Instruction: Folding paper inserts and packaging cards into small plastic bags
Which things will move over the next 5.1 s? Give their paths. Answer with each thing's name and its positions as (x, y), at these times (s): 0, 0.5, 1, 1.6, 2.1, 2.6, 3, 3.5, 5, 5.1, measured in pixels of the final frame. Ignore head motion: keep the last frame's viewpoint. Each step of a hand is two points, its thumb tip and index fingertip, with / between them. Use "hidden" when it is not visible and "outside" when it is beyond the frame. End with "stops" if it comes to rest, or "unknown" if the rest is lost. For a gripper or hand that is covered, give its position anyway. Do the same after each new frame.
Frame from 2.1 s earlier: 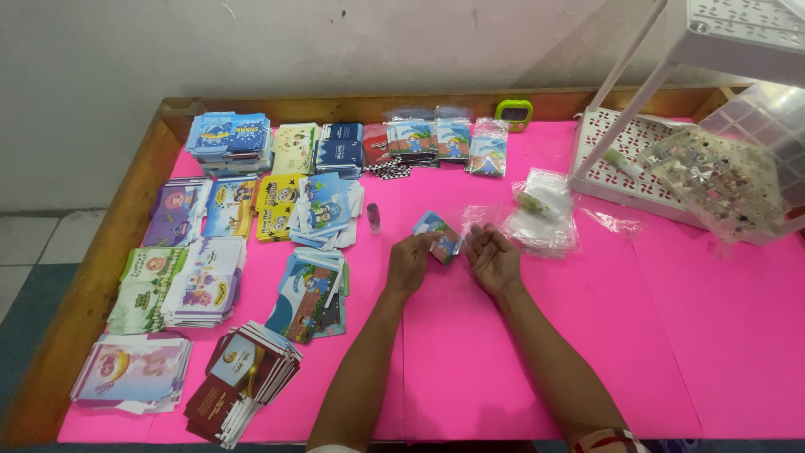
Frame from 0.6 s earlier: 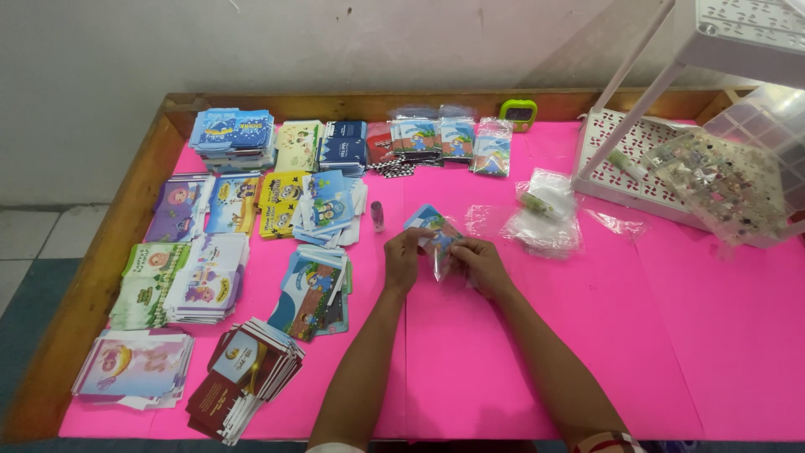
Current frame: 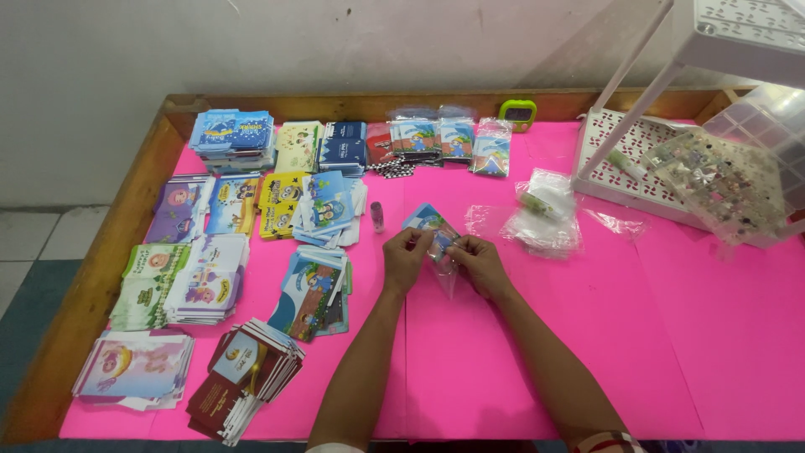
blue cartoon card sleeve: (431, 229) (432, 228) (423, 221) (423, 223) (429, 232) (432, 234) (432, 238) (438, 244) (452, 260) (454, 260)
left hand: (432, 234)/(431, 241) (425, 229)/(434, 238) (421, 233)/(397, 204) (412, 228)/(394, 207) (420, 233)/(411, 210) (420, 237)/(415, 209) (421, 239)/(420, 213) (424, 238)/(430, 218) (435, 228)/(440, 232) (438, 233)/(439, 232)
right hand: (446, 250)/(448, 250) (455, 240)/(449, 238) (456, 247)/(454, 240) (449, 255)/(447, 249) (448, 249)/(446, 246) (446, 244)/(446, 240) (443, 245)/(443, 241) (444, 243)/(448, 231) (446, 257)/(454, 231) (446, 257)/(456, 231)

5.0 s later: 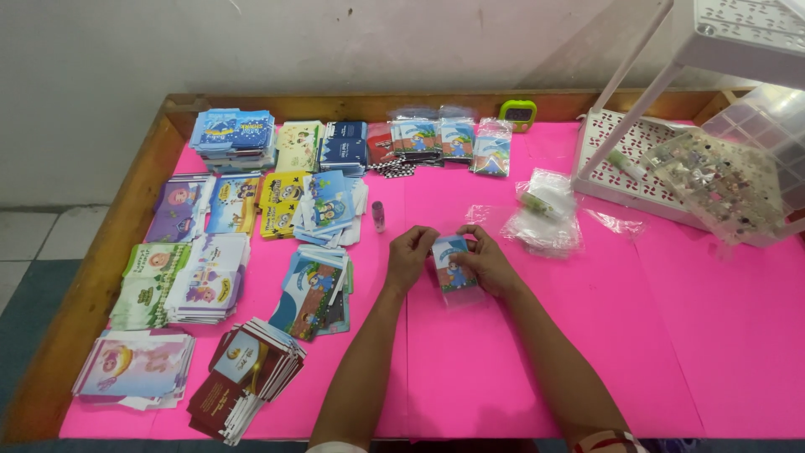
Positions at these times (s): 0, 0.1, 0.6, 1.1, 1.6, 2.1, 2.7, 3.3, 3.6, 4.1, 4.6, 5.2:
left hand: (435, 231)/(441, 234) (438, 236)/(440, 235) (441, 239)/(441, 239) (442, 238)/(443, 237) (443, 239)/(444, 238) (439, 238)/(439, 232) (443, 240)/(441, 234) stops
right hand: (447, 260)/(455, 233) (447, 260)/(456, 234) (449, 257)/(459, 231) (451, 257)/(457, 223) (451, 262)/(454, 226) (448, 266)/(448, 228) (447, 263)/(444, 239) (452, 257)/(450, 236) (453, 257)/(450, 235) (450, 261)/(447, 239) (455, 253)/(447, 239) (457, 243)/(450, 237)

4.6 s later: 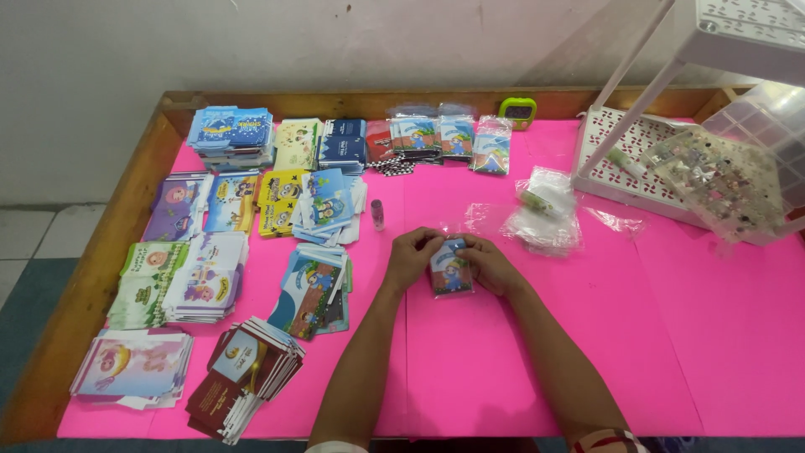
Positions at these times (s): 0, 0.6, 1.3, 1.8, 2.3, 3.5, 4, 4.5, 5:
blue cartoon card sleeve: (449, 266) (450, 267) (446, 266) (449, 267) (451, 267) (454, 260) (456, 261) (453, 258) (456, 238)
small clear plastic bag: (449, 264) (450, 265) (446, 264) (449, 266) (451, 266) (454, 259) (456, 260) (453, 257) (456, 237)
left hand: (444, 240)/(445, 238) (442, 242)/(441, 235) (434, 232)/(434, 228) (435, 233)/(435, 235) (440, 236)/(438, 240) (441, 238)/(442, 234) (445, 242)/(444, 237) (437, 236)/(439, 226) (437, 240)/(428, 210)
right hand: (453, 252)/(445, 237) (456, 242)/(449, 236) (459, 247)/(449, 237) (457, 247)/(447, 238) (458, 247)/(448, 237) (458, 258)/(453, 223) (454, 254)/(453, 223) (455, 252)/(454, 224) (464, 240)/(466, 228)

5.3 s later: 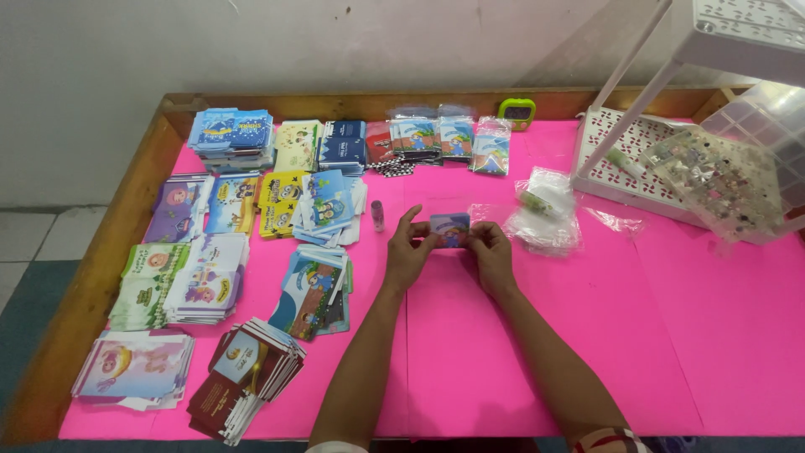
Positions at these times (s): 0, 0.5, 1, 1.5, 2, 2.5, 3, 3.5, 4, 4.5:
blue cartoon card sleeve: (449, 230) (475, 182) (481, 147) stops
small clear plastic bag: (449, 229) (476, 179) (481, 145) stops
white-backed paper sleeve template: (307, 294) (307, 294) (307, 294) (307, 294) (307, 294) (307, 294) (307, 294) (307, 294) (279, 305) (286, 301)
left hand: (435, 236)/(420, 207) (431, 241)/(427, 213) (432, 240)/(430, 217) (432, 241)/(432, 218) (430, 241)/(430, 220) (429, 241)/(429, 221) (429, 241)/(432, 225) (404, 234)/(407, 230) (315, 270)/(309, 251) (322, 259)/(321, 249)
right hand: (466, 240)/(470, 228) (493, 200)/(496, 187) (504, 163)/(508, 149) (496, 161)/(507, 146) (492, 185)/(485, 183) (495, 183)/(491, 181) (473, 203)/(466, 196) (436, 240)/(432, 231) (393, 244)/(394, 223) (373, 226)/(377, 212)

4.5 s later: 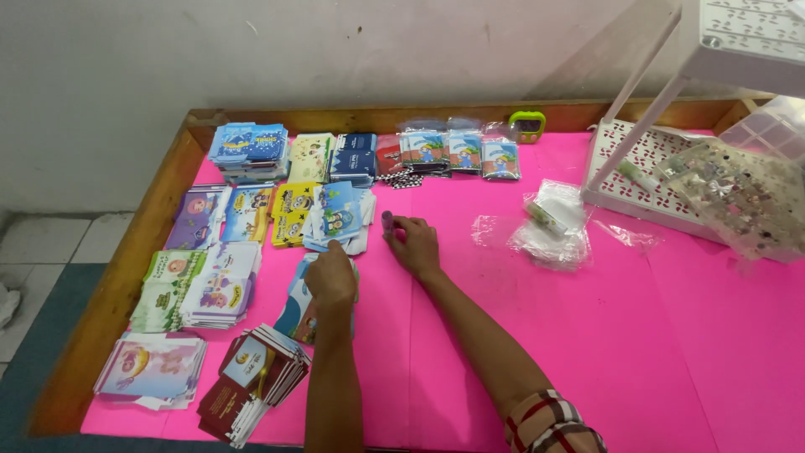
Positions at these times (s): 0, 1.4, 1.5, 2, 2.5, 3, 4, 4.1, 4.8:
purple glue stick: (389, 225) (467, 226) (467, 227) (468, 222) (452, 226) (429, 232) (444, 220) (445, 220) (465, 216)
white-backed paper sleeve template: (299, 306) (438, 269) (439, 267) (443, 263) (432, 264) (427, 268) (432, 264) (433, 264) (440, 261)
left hand: (335, 266)/(334, 256) (428, 235)/(442, 215) (427, 231)/(447, 205) (422, 245)/(436, 205) (430, 256)/(412, 207) (432, 256)/(412, 208) (431, 258)/(427, 222) (431, 258)/(430, 227) (429, 256)/(430, 233)
right hand: (385, 235)/(389, 221) (477, 226)/(484, 214) (474, 225)/(482, 214) (475, 222)/(486, 212) (458, 226)/(472, 213) (435, 232)/(444, 215) (448, 216)/(451, 197) (450, 215)/(454, 196) (466, 216)/(477, 199)

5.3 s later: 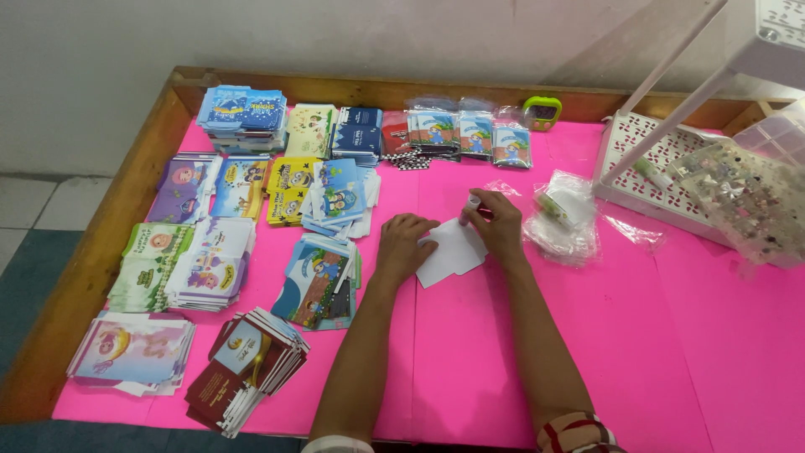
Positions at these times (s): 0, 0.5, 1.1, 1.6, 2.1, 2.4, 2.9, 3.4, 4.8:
purple glue stick: (469, 210) (477, 219) (491, 239) (509, 253) (521, 232) stops
left hand: (432, 243)/(438, 224) (433, 243)/(442, 236) (432, 243)/(442, 236) (434, 240)/(439, 225) (441, 242)/(437, 223) (442, 245)/(435, 221) (441, 245)/(442, 230) (438, 240)/(446, 229) (450, 239)/(457, 225)
right hand: (466, 208)/(473, 189) (472, 219)/(478, 198) (486, 239)/(493, 217) (514, 260)/(518, 238) (513, 244)/(522, 232) (507, 245)/(522, 230) (480, 253)/(489, 250) (462, 261)/(470, 242) (460, 266)/(464, 244)

